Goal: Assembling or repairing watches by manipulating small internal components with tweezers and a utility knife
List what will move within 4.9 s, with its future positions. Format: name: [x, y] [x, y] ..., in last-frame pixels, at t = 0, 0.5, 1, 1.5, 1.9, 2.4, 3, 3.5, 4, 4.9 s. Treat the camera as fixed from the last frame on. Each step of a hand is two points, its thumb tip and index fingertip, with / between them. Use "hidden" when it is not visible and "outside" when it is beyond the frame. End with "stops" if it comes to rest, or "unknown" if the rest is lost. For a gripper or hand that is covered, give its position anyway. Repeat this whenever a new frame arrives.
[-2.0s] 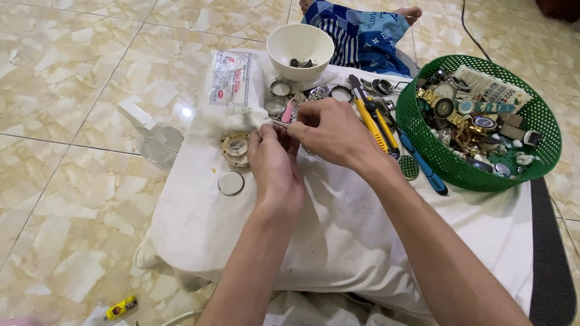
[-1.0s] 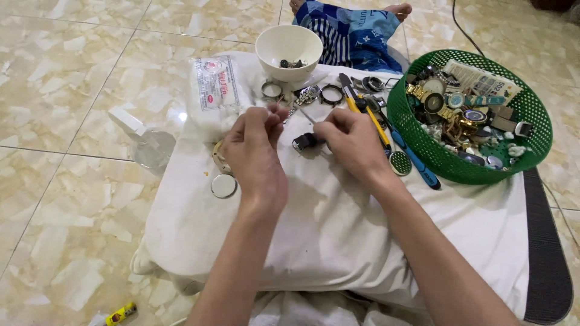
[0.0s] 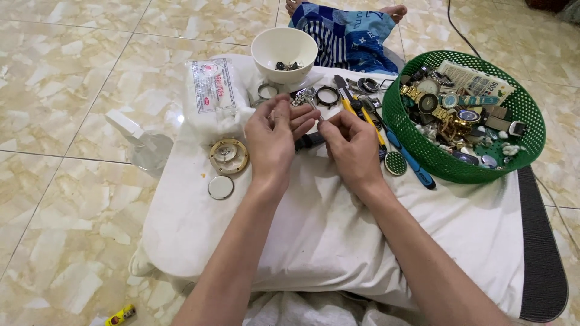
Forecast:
metal tweezers: [320, 117] [319, 114] [318, 112] [318, 112] [318, 114] [317, 115] [314, 118] [313, 119] [286, 125] [149, 149]
small cotton wad: [281, 107] [287, 105] [284, 107] [281, 108] [299, 105] [297, 103] [297, 101] [299, 102] [245, 115] [138, 140]
left hand: [278, 99]/[289, 95] [283, 110]/[292, 102] [291, 105]/[295, 107] [278, 114]/[284, 107] [298, 109]/[298, 113] [289, 106]/[292, 103] [296, 106]/[295, 92] [297, 108]/[298, 93] [231, 116]/[205, 99] [165, 145]/[101, 119]
right hand: [322, 127]/[319, 136] [322, 126]/[320, 135] [323, 126]/[321, 135] [322, 125]/[321, 133] [321, 127]/[320, 137] [321, 128]/[321, 136] [318, 132]/[318, 139] [319, 134]/[317, 140] [284, 134]/[289, 142] [160, 159]/[168, 170]

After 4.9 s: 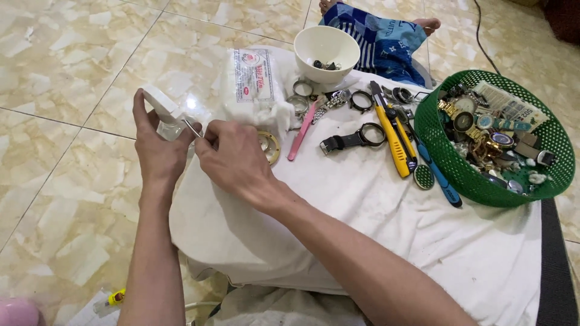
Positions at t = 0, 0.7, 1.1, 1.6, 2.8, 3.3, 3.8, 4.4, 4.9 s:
metal tweezers: [193, 129] [193, 129] [218, 124] [381, 147] [394, 148] [397, 148] [403, 144] [395, 146] [386, 139]
small cotton wad: [184, 119] [183, 120] [205, 111] [370, 133] [385, 132] [389, 131] [395, 128] [385, 130] [378, 128]
black watch case with strap: [369, 135] [369, 135] [369, 135] [369, 135] [379, 138] [370, 131] [367, 114] [374, 133] [378, 137]
left hand: [200, 127]/[141, 92] [192, 125]/[144, 90] [175, 146]/[118, 88] [344, 139]/[349, 99] [361, 148]/[346, 124] [367, 147]/[352, 124] [365, 124]/[358, 129] [373, 146]/[359, 122] [377, 148]/[361, 127]
right hand: [203, 141]/[207, 153] [202, 139]/[207, 152] [227, 135]/[226, 143] [386, 161]/[388, 161] [399, 158]/[397, 159] [403, 158]/[401, 161] [407, 156]/[404, 158] [401, 157]/[400, 158] [396, 146]/[394, 149]

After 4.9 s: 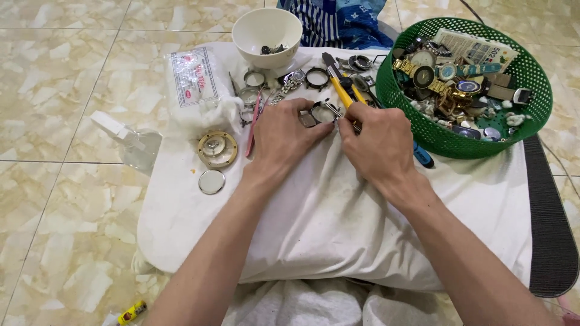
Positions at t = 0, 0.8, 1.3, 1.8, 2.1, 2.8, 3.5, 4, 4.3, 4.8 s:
metal tweezers: [336, 113] [345, 116] [351, 125] [343, 129] [347, 124] [350, 123] [352, 126] [349, 132] [348, 131] [339, 132]
small cotton wad: [324, 104] [330, 108] [336, 113] [332, 118] [336, 113] [340, 111] [343, 114] [338, 117] [339, 117] [328, 121]
left hand: [329, 125]/[312, 106] [329, 126]/[313, 107] [329, 127]/[321, 95] [328, 125]/[322, 96] [328, 125]/[322, 96] [330, 125]/[323, 96] [324, 124]/[319, 102] [332, 114]/[322, 112] [321, 113]/[321, 116] [319, 118]/[321, 116]
right hand: [346, 118]/[347, 122] [355, 123]/[355, 121] [359, 136]/[363, 136] [354, 137]/[356, 139] [353, 135]/[358, 135] [355, 134]/[360, 135] [358, 138]/[365, 144] [354, 142]/[361, 146] [354, 141]/[361, 145] [349, 141]/[351, 146]

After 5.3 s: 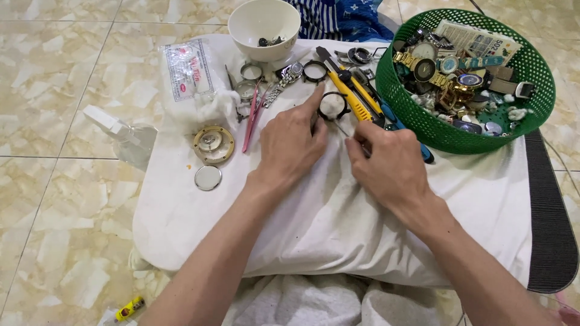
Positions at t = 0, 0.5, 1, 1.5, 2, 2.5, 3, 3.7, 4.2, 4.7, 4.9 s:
metal tweezers: [343, 130] [341, 130] [343, 128] [347, 130] [349, 129] [348, 128] [350, 125] [347, 122] [334, 112] [357, 116] [341, 121]
small cotton wad: [332, 120] [329, 120] [330, 117] [334, 118] [334, 117] [334, 115] [333, 113] [332, 109] [320, 99] [342, 107] [326, 109]
black watch case with strap: [333, 106] [334, 107] [335, 109] [329, 127] [334, 111] [330, 104] [328, 101] [324, 100] [326, 98] stops
left hand: [317, 125]/[319, 88] [321, 126]/[318, 103] [328, 89]/[315, 114] [330, 85]/[321, 121] [350, 137]/[339, 99] [344, 136]/[339, 86] [344, 125]/[335, 83] [341, 119]/[328, 80] [344, 125]/[342, 84] [349, 125]/[351, 87] [345, 117]/[347, 80]
right hand: [348, 141]/[355, 144] [347, 140]/[350, 145] [355, 137]/[357, 142] [359, 140]/[360, 145] [361, 140]/[361, 142] [362, 139]/[363, 145] [363, 133]/[367, 142] [360, 135]/[366, 141] [344, 126]/[350, 135] [372, 126]/[372, 134] [357, 137]/[359, 145]

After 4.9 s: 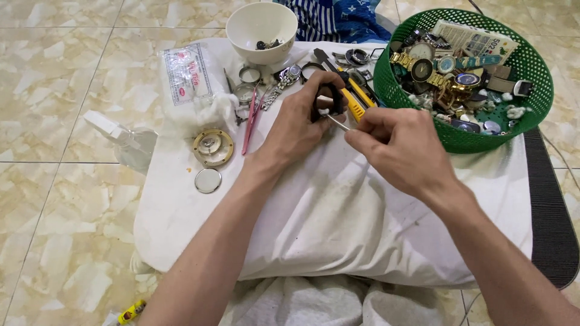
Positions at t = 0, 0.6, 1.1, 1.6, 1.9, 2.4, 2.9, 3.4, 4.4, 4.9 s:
metal tweezers: [339, 123] [351, 101] [333, 102] [347, 104] [344, 108] [360, 104] [347, 124] [342, 124] [342, 96] [338, 102]
small cotton wad: [324, 111] [336, 89] [317, 92] [329, 96] [326, 99] [342, 96] [329, 114] [325, 114] [334, 79] [329, 86]
black watch case with strap: [327, 101] [328, 101] [324, 103] [316, 99] [314, 94] [326, 107] [325, 104] [322, 103] [331, 97] [328, 102]
left hand: [343, 119]/[344, 82] [351, 123]/[343, 89] [344, 127]/[341, 97] [331, 122]/[332, 91] [284, 58]/[335, 90] [316, 68]/[335, 122] [313, 65]/[313, 119] [310, 71]/[315, 119] [316, 64]/[339, 85] [313, 71]/[336, 97]
right hand: [355, 138]/[357, 147] [366, 111]/[362, 121] [348, 111]/[353, 121] [364, 112]/[366, 116] [361, 120]/[361, 120] [376, 111]/[380, 117] [363, 135]/[365, 136] [357, 133]/[365, 142] [351, 110]/[339, 111] [346, 114]/[335, 125]

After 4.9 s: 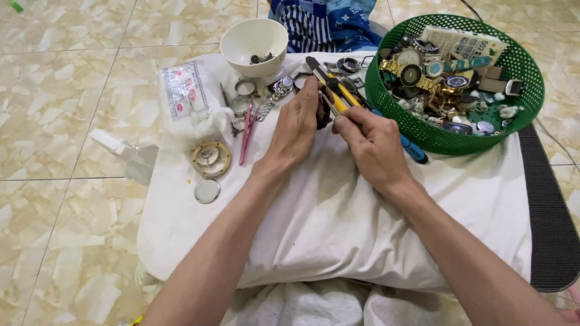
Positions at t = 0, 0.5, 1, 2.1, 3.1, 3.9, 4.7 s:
metal tweezers: [333, 109] [330, 114] [332, 111] [329, 130] [343, 109] stops
small cotton wad: [323, 94] hidden hidden [315, 116] [330, 98] stops
black watch case with strap: [323, 110] [322, 110] [320, 111] [314, 103] [318, 92] [322, 99] [321, 101]
left hand: [306, 81]/[332, 104] [313, 80]/[331, 97] [312, 84]/[326, 98] [304, 84]/[318, 93] [324, 91]/[332, 69] [323, 85]/[331, 68] [321, 82]/[332, 71]
right hand: [340, 120]/[330, 131] [338, 127]/[332, 143] [340, 121]/[330, 132] [339, 138]/[332, 142] [347, 126]/[340, 137] [349, 123]/[342, 127] [350, 128]/[339, 129]

